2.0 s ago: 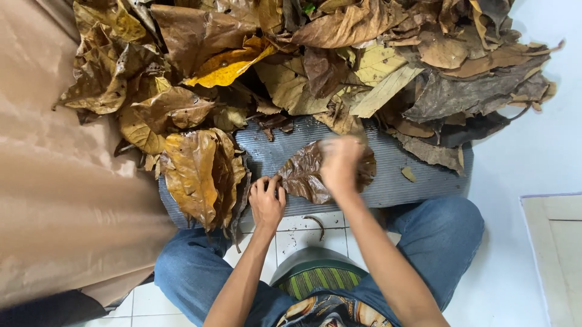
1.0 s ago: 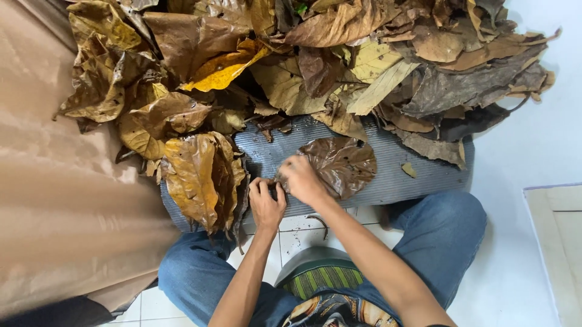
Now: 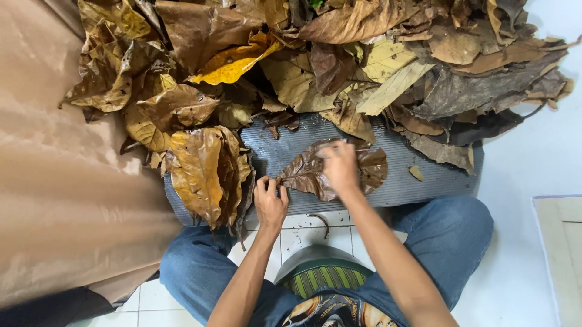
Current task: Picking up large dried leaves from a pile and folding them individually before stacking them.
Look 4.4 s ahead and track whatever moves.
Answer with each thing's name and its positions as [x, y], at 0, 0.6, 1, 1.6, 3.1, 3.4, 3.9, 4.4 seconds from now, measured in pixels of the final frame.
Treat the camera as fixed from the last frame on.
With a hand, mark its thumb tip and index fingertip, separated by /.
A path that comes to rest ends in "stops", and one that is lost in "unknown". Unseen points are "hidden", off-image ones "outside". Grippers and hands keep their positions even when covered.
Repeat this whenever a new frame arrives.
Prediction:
large brown dried leaf: [331, 169] [339, 169] [330, 171] [326, 168] [333, 173] [334, 187] [344, 188] [337, 173]
small gray wiping cloth: [326, 153] [285, 166] [357, 148] [330, 151] [393, 164] stops
left hand: [277, 184]/[278, 184] [289, 190]/[291, 181] [293, 187]/[294, 173] [292, 186]/[290, 171] [335, 214]/[326, 185] [319, 219]/[326, 201] [320, 180]/[320, 177] [318, 155]/[314, 155]
right hand: [329, 161]/[324, 153] [289, 170]/[282, 166] [356, 157]/[354, 150] [325, 165]/[320, 155] [393, 166]/[395, 161] [395, 168]/[395, 162] stops

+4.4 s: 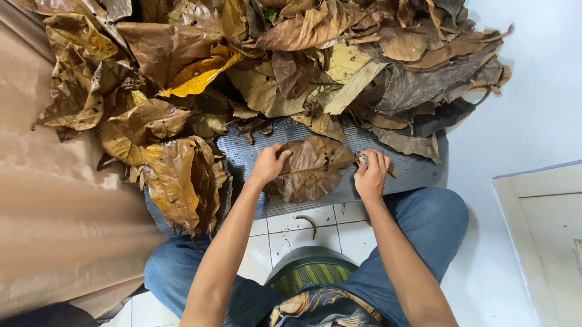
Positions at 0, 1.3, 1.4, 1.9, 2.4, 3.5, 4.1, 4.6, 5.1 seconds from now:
large brown dried leaf: [309, 169] [304, 164] [304, 167] [308, 165] [303, 166] [299, 164] [303, 164] [307, 169] [300, 170]
small gray wiping cloth: [362, 159] [292, 177] [320, 173] [267, 175] [334, 168] [315, 163] [359, 166] [282, 185] [313, 163]
left hand: [289, 153]/[286, 154] [251, 191]/[259, 183] [251, 191]/[259, 183] [247, 192]/[255, 182] [247, 191]/[253, 179] [263, 182]/[255, 175] [264, 183]/[255, 175] [270, 190]/[257, 176] [273, 192]/[255, 174]
right hand: [363, 162]/[362, 154] [293, 184]/[286, 179] [317, 179]/[311, 173] [266, 176]/[262, 175] [337, 176]/[333, 168] [312, 168]/[317, 159] [362, 173]/[362, 163] [283, 192]/[277, 184] [312, 169]/[310, 161]

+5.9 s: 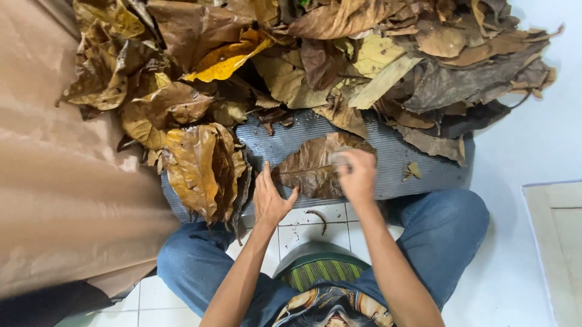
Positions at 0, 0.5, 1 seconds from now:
small gray wiping cloth: [340, 162] [320, 174] [313, 171]
left hand: [295, 190]/[266, 163] [295, 190]/[276, 164] [299, 193]/[279, 167]
right hand: [339, 164]/[337, 154] [323, 185]/[316, 174] [313, 173]/[308, 168]

